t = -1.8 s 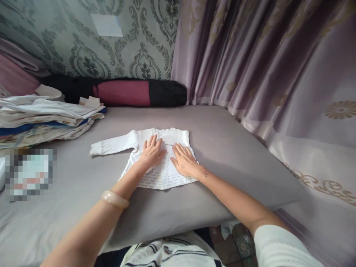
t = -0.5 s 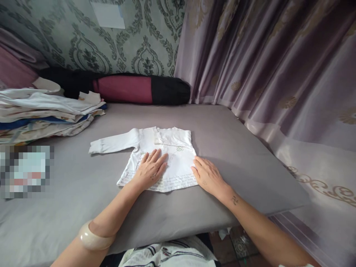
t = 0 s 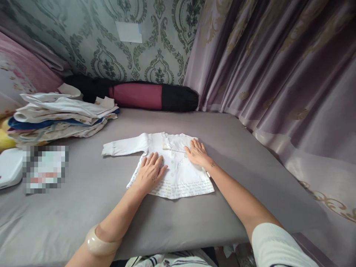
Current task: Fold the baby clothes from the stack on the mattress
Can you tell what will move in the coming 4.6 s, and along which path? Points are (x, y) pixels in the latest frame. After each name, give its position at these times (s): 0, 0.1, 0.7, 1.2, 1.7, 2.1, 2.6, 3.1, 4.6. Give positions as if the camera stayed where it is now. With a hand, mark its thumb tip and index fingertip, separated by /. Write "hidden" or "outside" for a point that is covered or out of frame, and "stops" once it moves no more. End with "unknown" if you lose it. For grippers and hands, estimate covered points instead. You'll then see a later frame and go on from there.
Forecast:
left hand: (165, 167)/(163, 158) (164, 166)/(162, 157) (164, 166)/(162, 157) (159, 161)/(160, 156) (136, 144)/(140, 144) (117, 145)/(120, 144) (111, 148)/(103, 153) (115, 149)/(107, 154) (135, 140)/(133, 139)
right hand: (186, 148)/(191, 141) (185, 147)/(191, 141) (165, 150)/(169, 140) (161, 150)/(164, 142) (152, 148)/(152, 141) (149, 146)/(151, 138) (149, 146)/(151, 138) (149, 146)/(150, 138) (164, 141)/(161, 135)

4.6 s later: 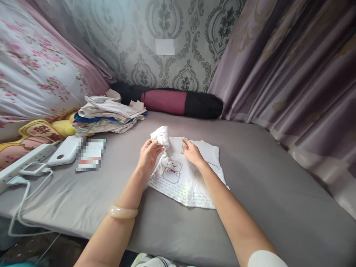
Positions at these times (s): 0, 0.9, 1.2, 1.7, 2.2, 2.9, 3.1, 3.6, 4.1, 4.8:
left hand: (159, 142)/(157, 141) (182, 154)/(182, 147) (176, 154)/(176, 153) (176, 162)/(178, 163) (171, 161)/(172, 156) (178, 158)/(180, 153) (185, 155)/(189, 151) (189, 151)/(189, 145) (185, 152)/(185, 143) (179, 149)/(177, 142)
right hand: (184, 146)/(181, 140) (195, 145)/(188, 146) unknown

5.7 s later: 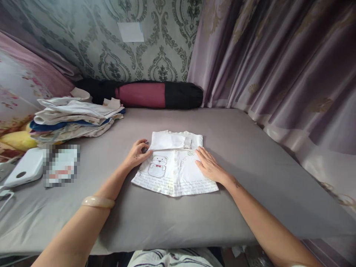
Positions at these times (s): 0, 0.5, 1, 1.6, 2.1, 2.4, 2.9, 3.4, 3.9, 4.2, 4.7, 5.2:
white baby shirt with bear print: (176, 162) (176, 162) (176, 162) (176, 162) (176, 163) (176, 163) (177, 164) (178, 172) (177, 161) (178, 156) (178, 152) (178, 151)
left hand: (152, 151)/(149, 151) (151, 155)/(148, 145) (147, 172)/(146, 158) (146, 181)/(146, 167) (141, 187)/(148, 174) (142, 180)/(149, 175) (142, 182)/(153, 176) (139, 192)/(153, 188) (146, 169)/(154, 164) (150, 154)/(156, 149) (154, 144)/(159, 142) (157, 143)/(161, 140)
right hand: (197, 161)/(196, 151) (200, 169)/(195, 158) (201, 174)/(200, 160) (211, 184)/(209, 167) (215, 193)/(205, 180) (216, 185)/(204, 179) (213, 185)/(199, 181) (223, 195)/(204, 191) (219, 173)/(202, 167) (213, 159)/(200, 154) (207, 149)/(197, 144) (205, 148)/(197, 142)

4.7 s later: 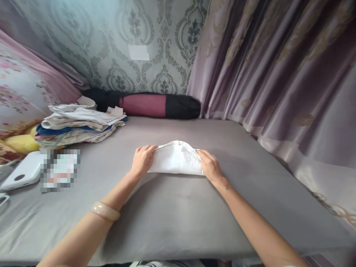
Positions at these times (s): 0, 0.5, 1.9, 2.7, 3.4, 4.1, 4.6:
left hand: (154, 150)/(158, 148) (156, 150)/(160, 147) (150, 145)/(150, 145) (177, 156)/(177, 151) (176, 155)/(174, 149) (167, 152)/(161, 147) (159, 152)/(154, 146)
right hand: (203, 157)/(194, 151) (202, 156)/(194, 150) (201, 149)/(201, 147) (180, 158)/(176, 150) (180, 156)/(178, 149) (187, 156)/(191, 149) (192, 155)/(198, 149)

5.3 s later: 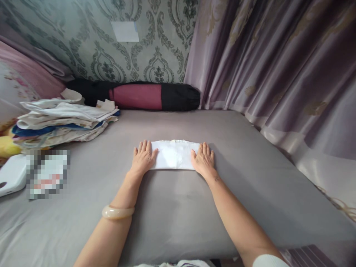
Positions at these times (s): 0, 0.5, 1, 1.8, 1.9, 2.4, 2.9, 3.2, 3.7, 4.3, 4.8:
left hand: (156, 150)/(149, 143) (161, 149)/(155, 141) (162, 150)/(155, 142) (170, 152)/(168, 144) (171, 153)/(169, 146) (172, 154)/(173, 147) (169, 151)/(171, 146) (151, 146)/(153, 144) (145, 146)/(146, 144) stops
right hand: (193, 151)/(201, 145) (187, 150)/(193, 142) (187, 151)/(194, 143) (179, 153)/(182, 145) (179, 153)/(181, 145) (178, 154)/(178, 145) (175, 153)/(175, 145) (166, 154)/(169, 145) (162, 152)/(165, 143) (157, 152)/(161, 143) (155, 153)/(159, 143)

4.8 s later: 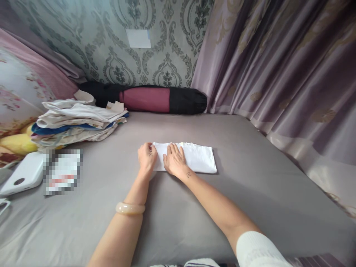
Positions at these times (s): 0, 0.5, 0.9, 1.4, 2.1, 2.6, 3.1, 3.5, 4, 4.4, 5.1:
left hand: (152, 146)/(152, 145) (152, 146)/(152, 144) (144, 144)/(147, 141) (146, 143)/(148, 140) (158, 147)/(161, 143) (169, 153)/(174, 150) (174, 153)/(175, 148) (176, 155)/(176, 148) (178, 155)/(177, 148) (178, 155)/(176, 148) (171, 152)/(168, 146)
right hand: (164, 155)/(168, 145) (159, 155)/(163, 146) (153, 154)/(156, 145) (151, 155)/(154, 145) (164, 155)/(165, 147) (173, 155)/(174, 146) (181, 154)/(183, 145) (182, 155)/(183, 147) (188, 154)/(190, 147) (188, 154)/(189, 147) (194, 153)/(198, 147)

